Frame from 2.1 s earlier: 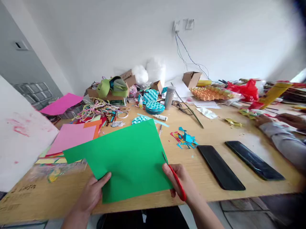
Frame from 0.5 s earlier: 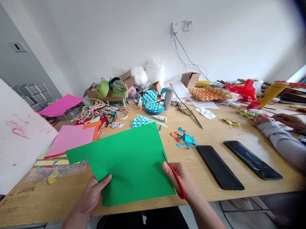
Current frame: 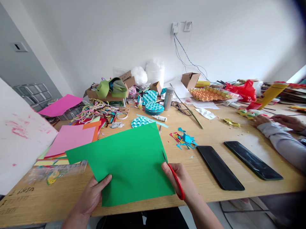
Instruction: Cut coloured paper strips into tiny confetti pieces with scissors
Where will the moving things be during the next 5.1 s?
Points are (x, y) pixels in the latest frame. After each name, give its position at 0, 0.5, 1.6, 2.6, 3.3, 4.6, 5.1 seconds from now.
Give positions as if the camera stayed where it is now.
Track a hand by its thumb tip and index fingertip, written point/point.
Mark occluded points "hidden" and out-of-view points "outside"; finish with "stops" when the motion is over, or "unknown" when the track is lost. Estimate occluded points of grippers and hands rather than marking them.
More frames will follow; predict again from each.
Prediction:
large green paper sheet: (130, 162) (130, 162) (131, 164) (132, 166) (132, 166) (132, 167) (133, 169)
right hand: (161, 163)/(174, 178) (159, 162)/(168, 181) (162, 162)/(174, 177) (160, 160)/(172, 175) (161, 161)/(174, 176) (162, 162)/(174, 176) (163, 159)/(175, 173)

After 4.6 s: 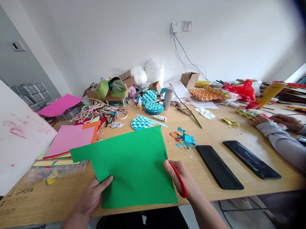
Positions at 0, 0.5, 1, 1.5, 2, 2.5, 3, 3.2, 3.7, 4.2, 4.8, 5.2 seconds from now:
large green paper sheet: (132, 167) (133, 169) (133, 169) (133, 169) (133, 169) (134, 171) (134, 171) stops
red-handled scissors: (176, 174) (176, 172) (176, 172) (175, 172) (174, 171) (176, 170) (176, 170) (175, 170) (175, 170) (176, 168) stops
left hand: (112, 176)/(114, 165) (112, 178)/(115, 168) (112, 177)/(115, 167) (112, 178)/(115, 166) (112, 178)/(116, 166) (113, 179)/(117, 168) (113, 178)/(117, 168) (113, 179)/(117, 170) (113, 179)/(118, 171) (114, 179)/(118, 170) (113, 180)/(118, 173) (113, 179)/(119, 170)
right hand: (162, 161)/(174, 175) (162, 159)/(175, 172) (162, 160)/(174, 174) (161, 159)/(175, 174) (160, 159)/(173, 174) (161, 158)/(175, 172) (162, 157)/(175, 172) (161, 157)/(174, 172) (160, 158)/(173, 173) (163, 155)/(174, 170) stops

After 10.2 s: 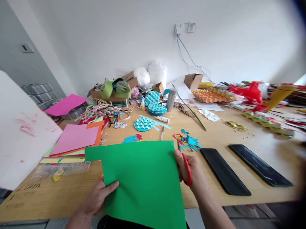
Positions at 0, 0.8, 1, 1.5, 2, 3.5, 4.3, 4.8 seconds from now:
large green paper sheet: (140, 180) (69, 133) (77, 135) (79, 138) stops
red-handled scissors: (185, 164) (196, 158) (195, 165) (173, 189) (171, 180) (171, 143) (172, 146) (179, 142)
narrow green paper strip: hidden (158, 178) (158, 178) (155, 176) (157, 163) (148, 142) (151, 141) (148, 144)
left hand: (120, 181)/(125, 172) (75, 138)/(74, 132) (77, 138)/(83, 133) (108, 152)/(111, 148) (166, 162)/(172, 181) (156, 140)/(154, 142) (157, 141)/(157, 143) (126, 136)/(146, 126)
right hand: (174, 149)/(179, 169) (186, 145)/(185, 158) (180, 157)/(184, 164) (175, 184)/(173, 189) (172, 173)/(172, 180) (161, 141)/(161, 141) (161, 145)/(161, 145) (171, 142)/(169, 143)

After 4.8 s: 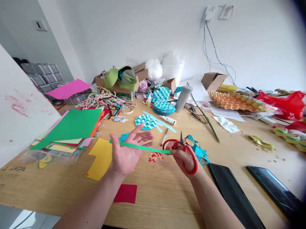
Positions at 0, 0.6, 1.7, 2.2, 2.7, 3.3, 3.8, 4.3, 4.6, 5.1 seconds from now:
red-handled scissors: (182, 153) (180, 159) (187, 174) (186, 174) (185, 176) (185, 176) (186, 177) (190, 177) (195, 178) (187, 154)
narrow green paper strip: (142, 148) (148, 178) (171, 168) (169, 168) (163, 181) (164, 181) (163, 181) (165, 178) (168, 178) (167, 155)
left hand: (113, 134)/(143, 125) (168, 165)/(167, 168) (183, 156)/(180, 159) (180, 156)/(178, 160) (179, 157)/(176, 159) (179, 158)/(176, 160) (179, 157)/(176, 160) (181, 160)/(179, 163) (185, 163)/(182, 165) (167, 157)/(164, 160)
right hand: (172, 151)/(169, 151) (169, 163)/(169, 163) (176, 158)/(175, 175) (173, 160)/(175, 176) (172, 162)/(175, 179) (173, 161)/(177, 180) (174, 162)/(177, 180) (178, 161)/(176, 179) (184, 160)/(185, 181) (171, 149)/(176, 161)

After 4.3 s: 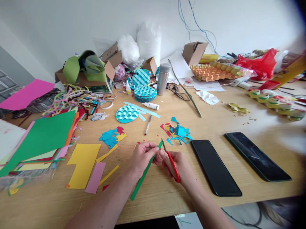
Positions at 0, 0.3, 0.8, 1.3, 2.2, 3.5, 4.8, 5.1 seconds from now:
red-handled scissors: (171, 162) (175, 161) (162, 143) (149, 149) (145, 158) (146, 157) (148, 156) (148, 154)
narrow green paper strip: (146, 170) (149, 169) (143, 148) (114, 163) (119, 158) stops
left hand: (161, 148)/(160, 151) (165, 150)/(163, 152) (143, 151)/(141, 154) (130, 145)/(129, 148) (130, 145)/(129, 147) (131, 146)/(128, 147) (129, 143)/(129, 144) (129, 141)/(129, 143)
right hand: (158, 149)/(160, 166) (164, 147)/(167, 166) (146, 142)/(154, 152) (138, 141)/(141, 156) (132, 153)/(142, 167) (131, 154)/(144, 166) (133, 153)/(146, 165) (135, 147)/(142, 165)

